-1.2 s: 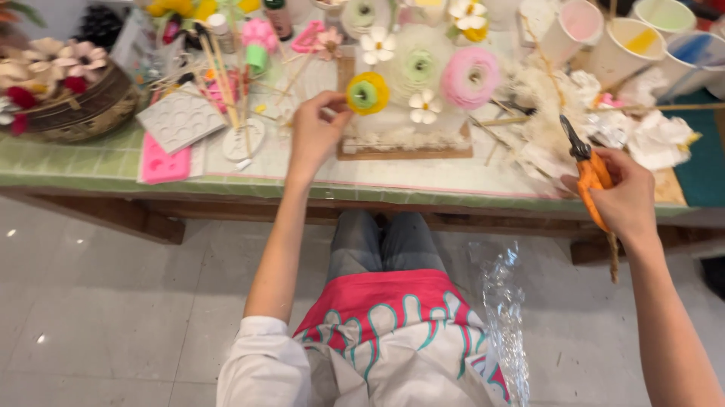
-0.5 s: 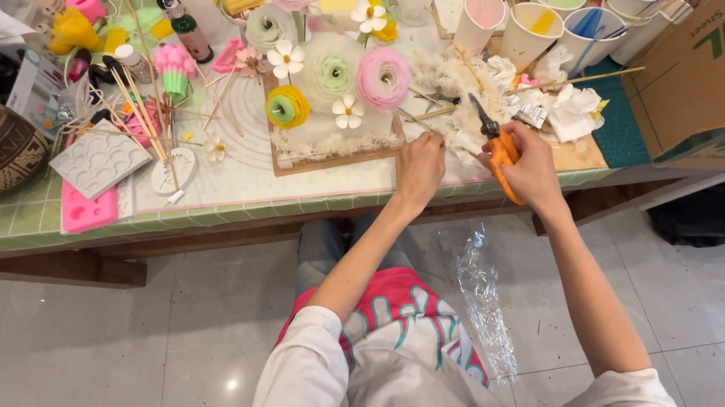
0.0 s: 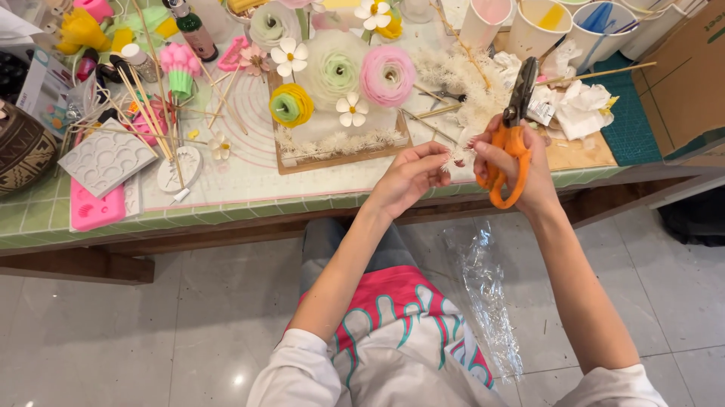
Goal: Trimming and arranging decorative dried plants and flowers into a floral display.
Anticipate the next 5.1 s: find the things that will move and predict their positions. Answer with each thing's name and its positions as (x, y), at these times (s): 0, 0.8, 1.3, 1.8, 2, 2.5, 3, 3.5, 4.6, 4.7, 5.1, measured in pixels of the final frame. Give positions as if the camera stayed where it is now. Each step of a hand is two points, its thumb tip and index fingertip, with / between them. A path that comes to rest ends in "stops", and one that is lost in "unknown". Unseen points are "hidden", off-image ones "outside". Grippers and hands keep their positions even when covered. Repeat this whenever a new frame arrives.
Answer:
orange-handled scissors: (510, 133) (519, 140) (497, 147) (483, 128) (471, 127) stops
small fluffy cream dried sprig: (459, 162) (471, 142) (453, 153) (281, 128) (287, 115) (289, 124) (297, 128) hidden hidden hidden hidden
left hand: (442, 156)/(448, 155) (446, 144)/(462, 136) (443, 166)/(445, 160) (274, 141)/(277, 137) (277, 117)/(279, 115) (283, 123)/(280, 123) (290, 126)/(287, 125) (292, 129)/(291, 124) (294, 130)/(292, 119) (294, 131)/(291, 122) (297, 134)/(294, 126)
right hand: (480, 146)/(492, 130) (483, 147)/(498, 133) (466, 162)/(477, 144) (457, 136)/(467, 125) (448, 135)/(455, 125) (444, 134)/(451, 123) (445, 135)/(452, 124) (445, 137)/(452, 126) (451, 138)/(456, 125) stops

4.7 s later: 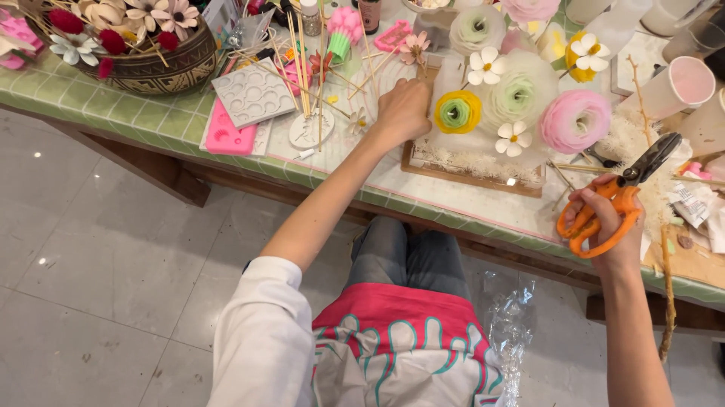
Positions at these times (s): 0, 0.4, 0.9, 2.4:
orange-handled scissors: (616, 191) (617, 192) (611, 189) (613, 253)
left hand: (417, 123)/(418, 113) (419, 127)/(420, 118) (418, 125)/(423, 110) (437, 184)/(437, 167)
right hand: (588, 193)/(597, 186) (589, 193)/(598, 184) (584, 189)/(591, 180) (626, 235)/(605, 229)

